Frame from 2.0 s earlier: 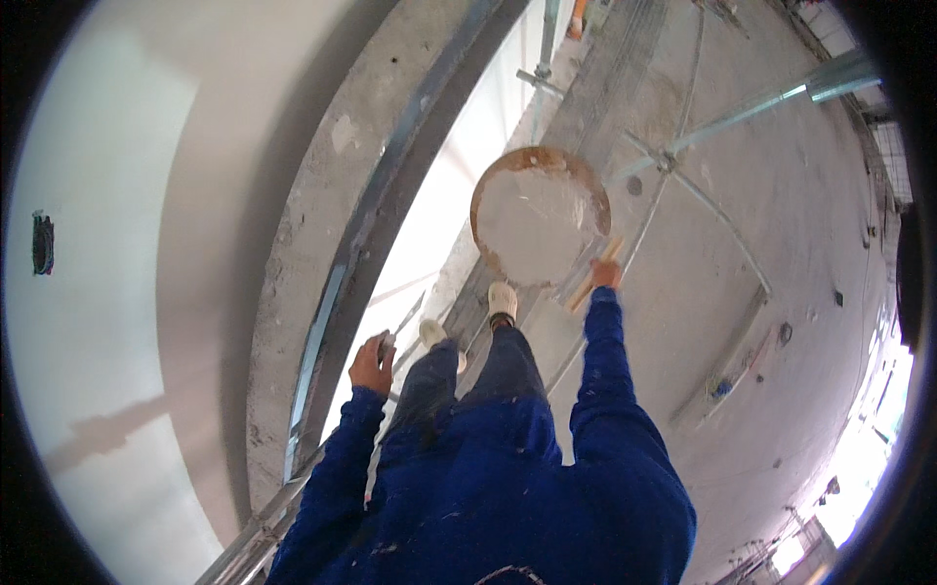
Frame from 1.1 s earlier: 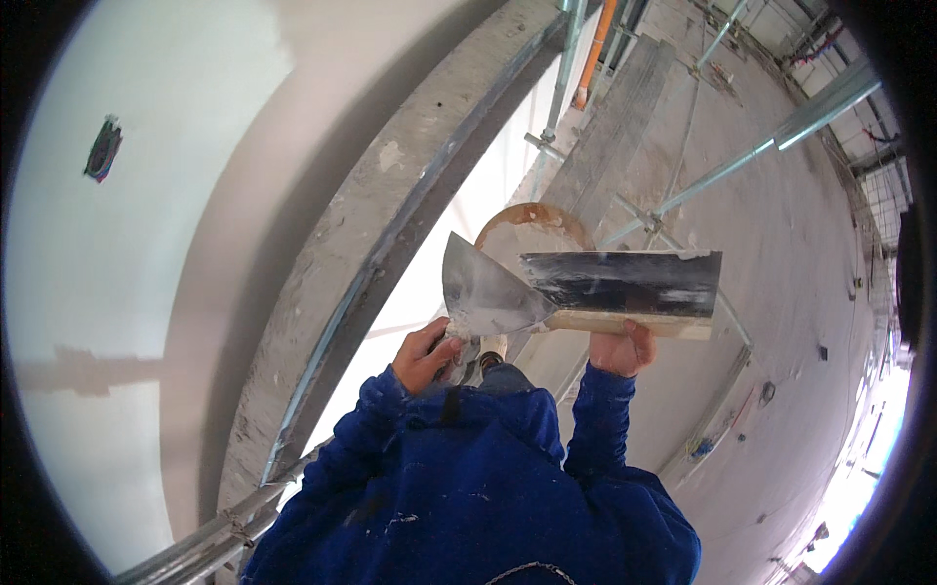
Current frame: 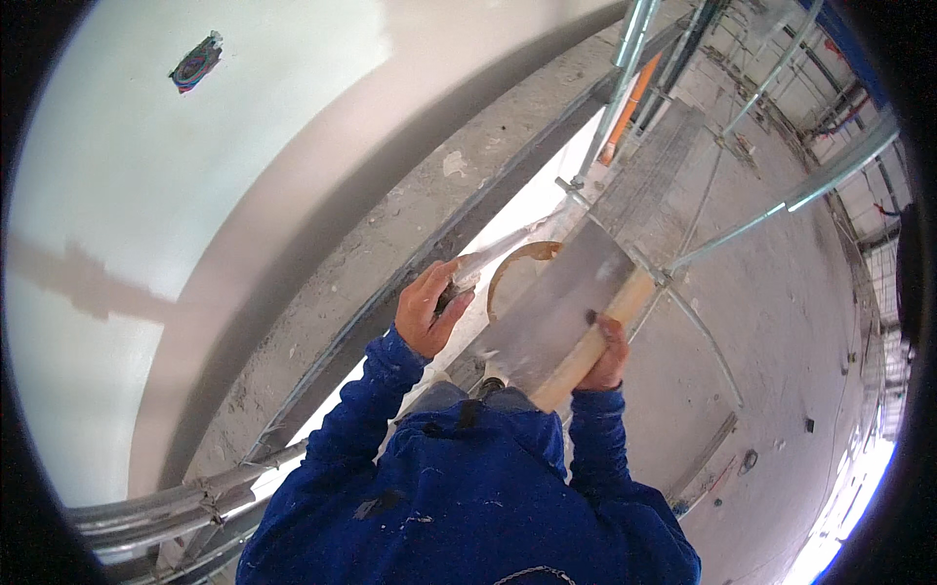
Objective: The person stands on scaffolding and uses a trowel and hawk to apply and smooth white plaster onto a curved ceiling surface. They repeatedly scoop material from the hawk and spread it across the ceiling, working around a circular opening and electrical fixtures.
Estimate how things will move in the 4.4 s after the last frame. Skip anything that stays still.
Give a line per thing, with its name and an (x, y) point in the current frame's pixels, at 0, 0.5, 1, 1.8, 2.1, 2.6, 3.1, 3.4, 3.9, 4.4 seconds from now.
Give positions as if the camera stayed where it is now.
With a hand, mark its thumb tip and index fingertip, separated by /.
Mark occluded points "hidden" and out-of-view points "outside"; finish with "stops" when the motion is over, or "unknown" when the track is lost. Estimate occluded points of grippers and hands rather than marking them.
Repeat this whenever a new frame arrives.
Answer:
metal putty knife with black and yellow handle: (488, 254) (464, 257) (430, 328) (454, 362) (477, 295) (309, 336) (227, 374) (275, 312) (286, 311) (255, 322)
wide rectangular trowel with wooden grip: (568, 313) (498, 320) (578, 336) (554, 321) (582, 261) (379, 263) (268, 314) (302, 315) (318, 292) (305, 283)
left hand: (469, 297)/(464, 264) (428, 284)/(428, 248) (426, 348)/(428, 325) (451, 372)/(449, 377) (490, 325)/(485, 313) (348, 330)/(354, 322) (255, 371)/(265, 366) (295, 342)/(286, 339) (304, 330)/(307, 327) (273, 344)/(294, 326)
right hand: (599, 321)/(595, 310) (516, 342)/(527, 317) (592, 349)/(600, 333) (563, 324)/(566, 323) (603, 283)/(592, 269) (397, 292)/(389, 269) (343, 300)/(335, 274) (276, 369)/(270, 361) (301, 372)/(292, 342) (291, 371)/(285, 344)

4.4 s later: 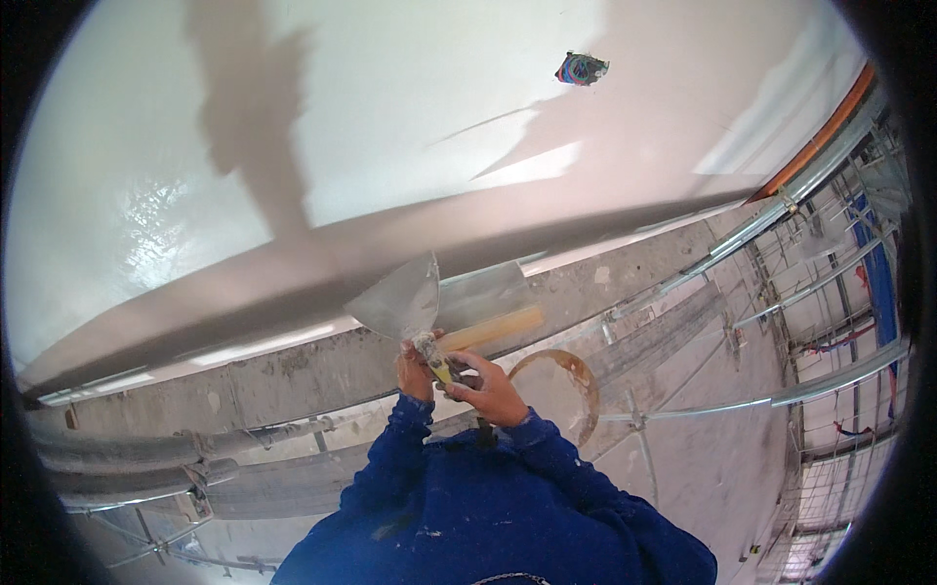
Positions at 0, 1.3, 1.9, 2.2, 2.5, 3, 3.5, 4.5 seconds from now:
metal putty knife with black and yellow handle: (407, 312) (614, 125) (605, 115) (610, 107) (615, 117) (612, 119) (605, 110) (596, 119)
wide rectangular trowel with wooden grip: (483, 307) (455, 316) (470, 314) (478, 319) (433, 338) (446, 331) (450, 345) (439, 364)
left hand: (409, 343)/(434, 336) (394, 355)/(418, 349) (412, 330)/(430, 336) (411, 342)/(428, 344) (373, 374)/(390, 374) (382, 356)/(403, 357) (380, 374)/(404, 370) (374, 402)/(394, 399)
right hand: (450, 386)/(450, 356) (606, 143)/(590, 166) (584, 135)/(579, 155) (598, 130)/(593, 148) (603, 135)/(598, 153) (597, 130)/(587, 149) (587, 118)/(582, 135) (573, 131)/(565, 147)

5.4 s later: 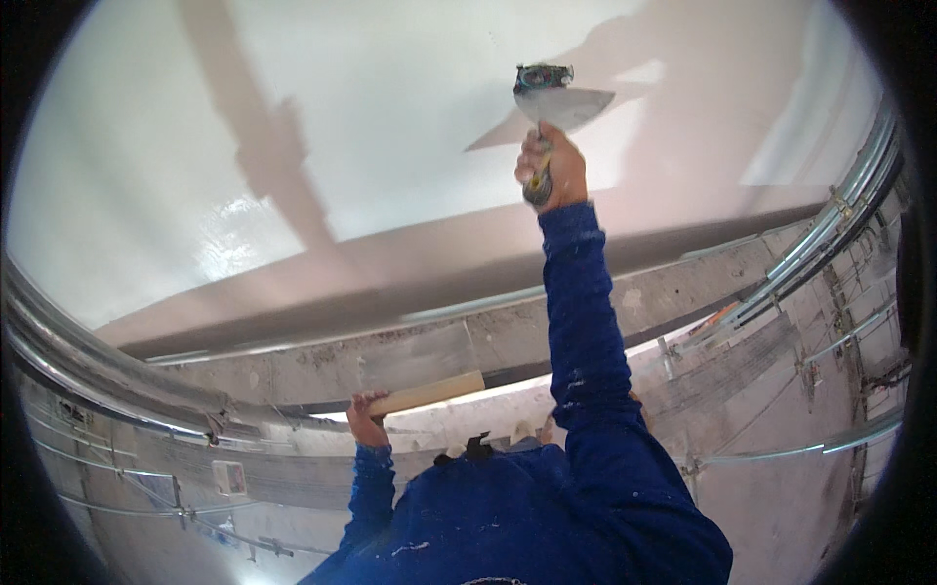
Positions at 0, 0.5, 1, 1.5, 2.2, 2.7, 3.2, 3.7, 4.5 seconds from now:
metal putty knife with black and yellow handle: (558, 116) (581, 113) (579, 115) (577, 108) (582, 120) (585, 110) (585, 110) (586, 117) (423, 355)
wide rectangular trowel with wooden grip: (419, 367) (457, 365) (443, 357) (454, 349) (455, 348) (454, 348) (457, 339) (484, 325) (524, 376)
left hand: (350, 396)/(375, 395) (383, 383)/(409, 385) (374, 378)/(392, 382) (383, 362)/(405, 369) (384, 369)/(407, 374) (386, 372)/(406, 375) (389, 357)/(410, 364) (415, 335)/(433, 344) (475, 396)/(465, 385)
right hand: (544, 124)/(538, 136) (574, 126)/(568, 142) (576, 129)/(569, 142) (587, 116)/(580, 125) (584, 136)/(575, 153) (585, 124)/(572, 137) (584, 125)/(572, 138) (575, 134)/(565, 145) (460, 360)/(457, 342)

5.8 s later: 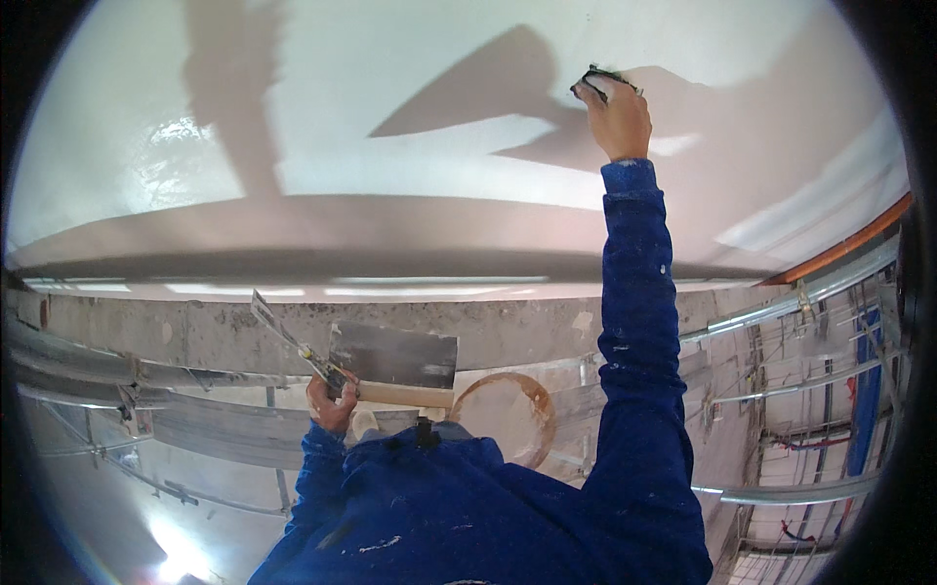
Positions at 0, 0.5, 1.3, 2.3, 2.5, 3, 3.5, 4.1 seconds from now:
metal putty knife with black and yellow handle: (290, 338) (289, 311) (251, 356) (253, 347) (253, 359) (250, 355) (256, 352) (247, 369)
wide rectangular trowel with wooden grip: (392, 364) (396, 354) (360, 393) (358, 387) (358, 399) (353, 396) (355, 394) (349, 407)
left hand: (348, 387)/(347, 378) (347, 374)/(348, 366) (310, 408)/(311, 400) (307, 400)/(308, 393) (308, 413)/(307, 406) (304, 409)/(303, 401) (307, 406)/(308, 400) (301, 422)/(300, 415)
right hand: (581, 85)/(587, 79) (584, 89)/(592, 79) (618, 110)/(628, 98) (593, 118)/(606, 76) (604, 143)/(619, 106) (617, 137)/(626, 96) (605, 140)/(617, 96) (586, 120)/(596, 74)

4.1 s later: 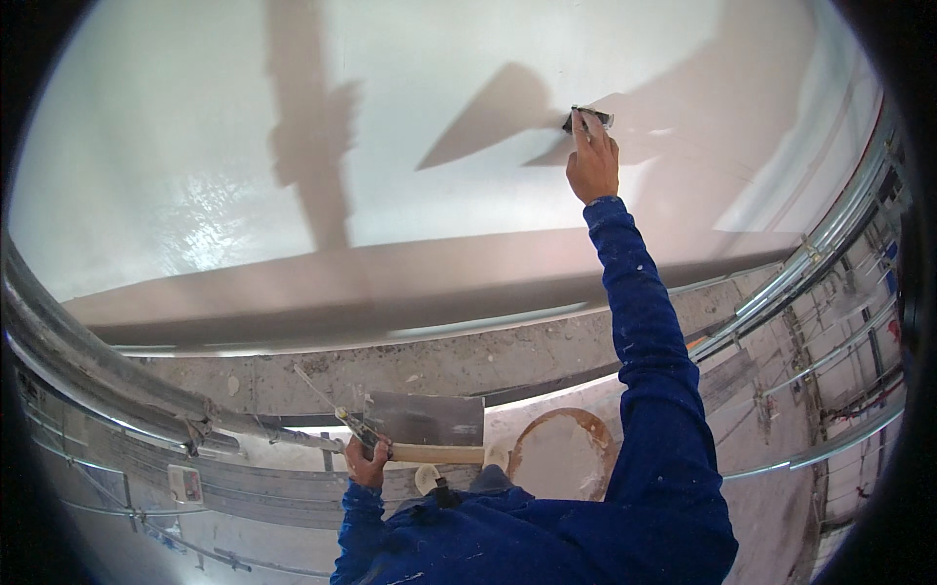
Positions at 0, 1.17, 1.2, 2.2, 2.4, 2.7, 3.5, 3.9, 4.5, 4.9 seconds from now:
metal putty knife with black and yellow handle: (326, 401) (317, 394) (317, 395) (322, 395) (330, 388) (323, 393) (317, 395) (309, 412) (409, 372) (456, 377)
wide rectangular trowel with wooden grip: (426, 427) (418, 425) (418, 426) (420, 425) (427, 423) (423, 423) (417, 425) (413, 440) (427, 425) (438, 404)
left hand: (381, 445)/(379, 440) (372, 439)/(371, 432) (371, 441)/(370, 434) (373, 437)/(373, 435) (380, 437)/(379, 433) (377, 439)/(375, 435) (369, 440)/(369, 435) (371, 456)/(367, 448) (426, 437)/(410, 437) (464, 428)/(444, 425)
right hand: (581, 151)/(579, 114) (605, 152)/(609, 129) (609, 145)/(612, 127) (588, 159)/(596, 113) (583, 159)/(596, 116) (578, 162)/(600, 122) (570, 167)/(572, 130) (550, 307)/(546, 284) (413, 421)/(425, 402) (451, 416)/(459, 391)

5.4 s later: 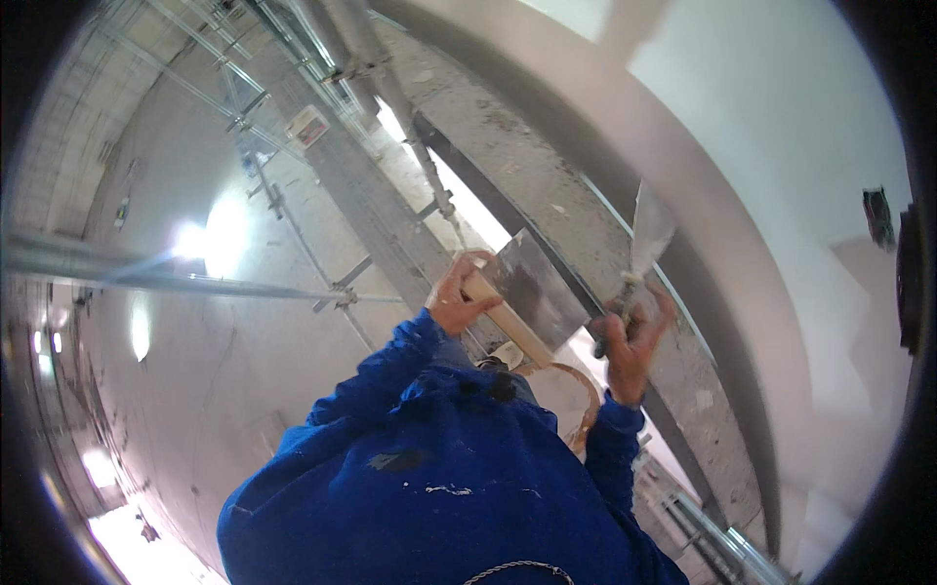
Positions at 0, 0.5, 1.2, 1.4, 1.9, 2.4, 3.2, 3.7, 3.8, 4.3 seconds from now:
metal putty knife with black and yellow handle: (646, 246) (504, 251) (365, 181) (365, 160) (474, 136) (447, 155) (409, 201) (424, 165) (420, 150) (362, 170)
wide rectangular trowel with wooden grip: (524, 297) (406, 224) (342, 204) (352, 208) (344, 210) (313, 197) (308, 209) (265, 205) (264, 202) (275, 185)
left hand: (499, 294)/(490, 266) (386, 223)/(393, 223) (347, 222)/(349, 212) (358, 229)/(360, 221) (342, 221)/(344, 214) (309, 220)/(308, 205) (308, 225)/(307, 210) (268, 221)/(263, 213) (267, 218)/(262, 211) (290, 208)/(282, 197)
right hand: (615, 318)/(646, 287) (534, 308)/(529, 265) (409, 219)/(378, 181) (402, 198)/(387, 163) (473, 194)/(485, 168) (446, 214)/(452, 203) (426, 251)/(426, 233) (443, 205)/(436, 202) (438, 192)/(433, 193) (387, 184)/(385, 200)

